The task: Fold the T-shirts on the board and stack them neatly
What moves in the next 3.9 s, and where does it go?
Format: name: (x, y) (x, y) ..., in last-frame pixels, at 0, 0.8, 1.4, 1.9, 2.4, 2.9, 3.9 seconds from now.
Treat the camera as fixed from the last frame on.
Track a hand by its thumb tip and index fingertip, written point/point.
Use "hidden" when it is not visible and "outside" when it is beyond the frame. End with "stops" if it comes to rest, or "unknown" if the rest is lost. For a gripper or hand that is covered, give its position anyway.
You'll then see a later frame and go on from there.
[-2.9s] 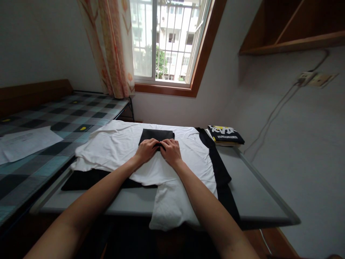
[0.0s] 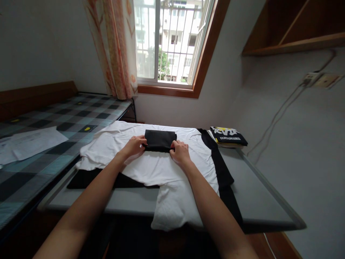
folded black T-shirt: (160, 140) (160, 140) (160, 140) (161, 140) (160, 139) (163, 135) (227, 131)
left hand: (143, 147)/(146, 147) (156, 150)/(160, 147) (156, 151)/(158, 147) (155, 151)/(159, 148) (153, 147)/(155, 145) (147, 137)/(149, 134) (153, 145)/(153, 148)
right hand: (173, 150)/(171, 148) (167, 146)/(168, 148) (168, 145)/(168, 145) (162, 149)/(162, 152) (160, 150)/(159, 141) (175, 132)/(171, 129) (234, 139)/(230, 135)

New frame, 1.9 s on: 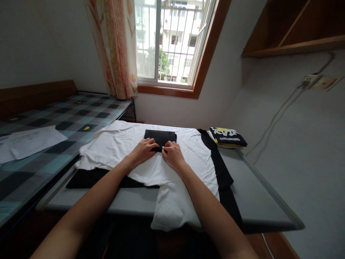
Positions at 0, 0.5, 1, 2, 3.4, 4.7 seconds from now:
folded black T-shirt: (161, 140) (160, 139) (163, 135) (227, 132) (231, 135) (231, 135)
white T-shirt: (156, 164) (156, 164) (156, 164) (156, 164) (158, 156) (159, 149)
spread black T-shirt: (222, 173) (222, 173) (222, 173) (222, 173) (222, 173) (217, 157)
left hand: (155, 151)/(159, 148) (153, 147)/(155, 145) (147, 137)/(149, 134) (153, 145)/(153, 148) (128, 148)/(125, 141) (99, 141)/(94, 138)
right hand: (162, 149)/(162, 152) (160, 150)/(159, 141) (175, 132)/(172, 129) (234, 140)/(230, 136) unknown

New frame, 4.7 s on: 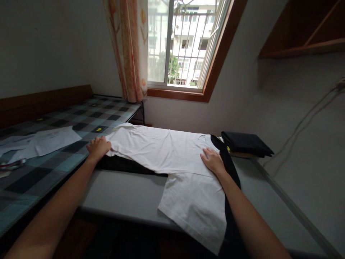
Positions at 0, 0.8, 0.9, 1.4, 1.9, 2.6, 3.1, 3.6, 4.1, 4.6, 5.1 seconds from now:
left hand: (109, 143)/(105, 140) (107, 148)/(104, 149) (107, 148)/(104, 149) (91, 138)/(90, 138) (79, 156)/(77, 154) (155, 155)/(154, 146) (154, 157)/(153, 148) stops
right hand: (202, 154)/(203, 149) (202, 154)/(203, 150) (202, 154)/(203, 150) (202, 155)/(203, 150) (202, 155)/(203, 150) (202, 154)/(203, 149) (208, 156)/(211, 151) (207, 155)/(211, 150) (211, 155)/(214, 151) (218, 156)/(219, 155) (221, 156)/(216, 154)

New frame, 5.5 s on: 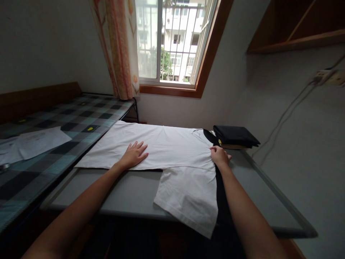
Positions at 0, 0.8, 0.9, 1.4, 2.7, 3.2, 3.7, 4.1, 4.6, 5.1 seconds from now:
spread black T-shirt: (221, 187) (221, 187) (221, 187) (221, 187) (221, 187) (221, 187) (222, 162) (221, 161) (219, 156) (217, 185)
right hand: (214, 150)/(210, 149) (216, 147)/(214, 146) (215, 148)/(213, 147) (218, 147)/(216, 146) (216, 148)/(214, 147) (207, 150)/(206, 149) (194, 154)/(200, 149) (191, 152)/(198, 146) (196, 148)/(197, 145) (203, 150)/(203, 147)

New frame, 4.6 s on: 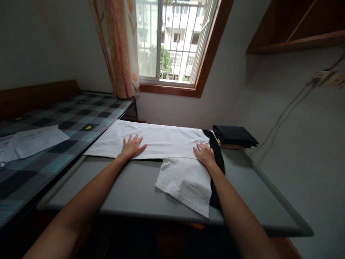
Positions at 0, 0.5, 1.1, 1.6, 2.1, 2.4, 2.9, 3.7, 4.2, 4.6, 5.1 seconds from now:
spread black T-shirt: (218, 155) (215, 184) (215, 184) (215, 184) (217, 182) stops
left hand: (146, 145)/(143, 138) (144, 146)/(144, 141) (147, 147)/(146, 141) (152, 148)/(149, 139) (151, 150)/(152, 144) (151, 150)/(152, 145) unknown
right hand: (195, 147)/(197, 144) (202, 150)/(203, 147) (201, 151)/(203, 147) (197, 149)/(202, 144) (201, 149)/(201, 147) stops

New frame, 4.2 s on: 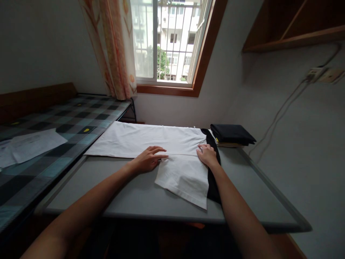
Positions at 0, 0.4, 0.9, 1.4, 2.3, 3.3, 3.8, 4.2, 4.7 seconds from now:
white T-shirt: (158, 142) (159, 142) (158, 142) (155, 140) (154, 140) (153, 140) (152, 140) (151, 140) (149, 140)
left hand: (158, 160)/(168, 158) (156, 176)/(166, 174) (171, 157)/(169, 159) (167, 141)/(166, 136) (164, 148)/(167, 142) (168, 141)/(170, 139) (162, 142)/(164, 136) (163, 142)/(164, 136) (169, 138)/(170, 133)
right hand: (198, 150)/(198, 146) (198, 150)/(198, 146) (198, 150)/(198, 146) (201, 140)/(199, 139) (194, 148)/(193, 142) (197, 149)/(197, 147) (197, 147)/(197, 146) (200, 146)/(198, 144) (198, 147)/(197, 146)

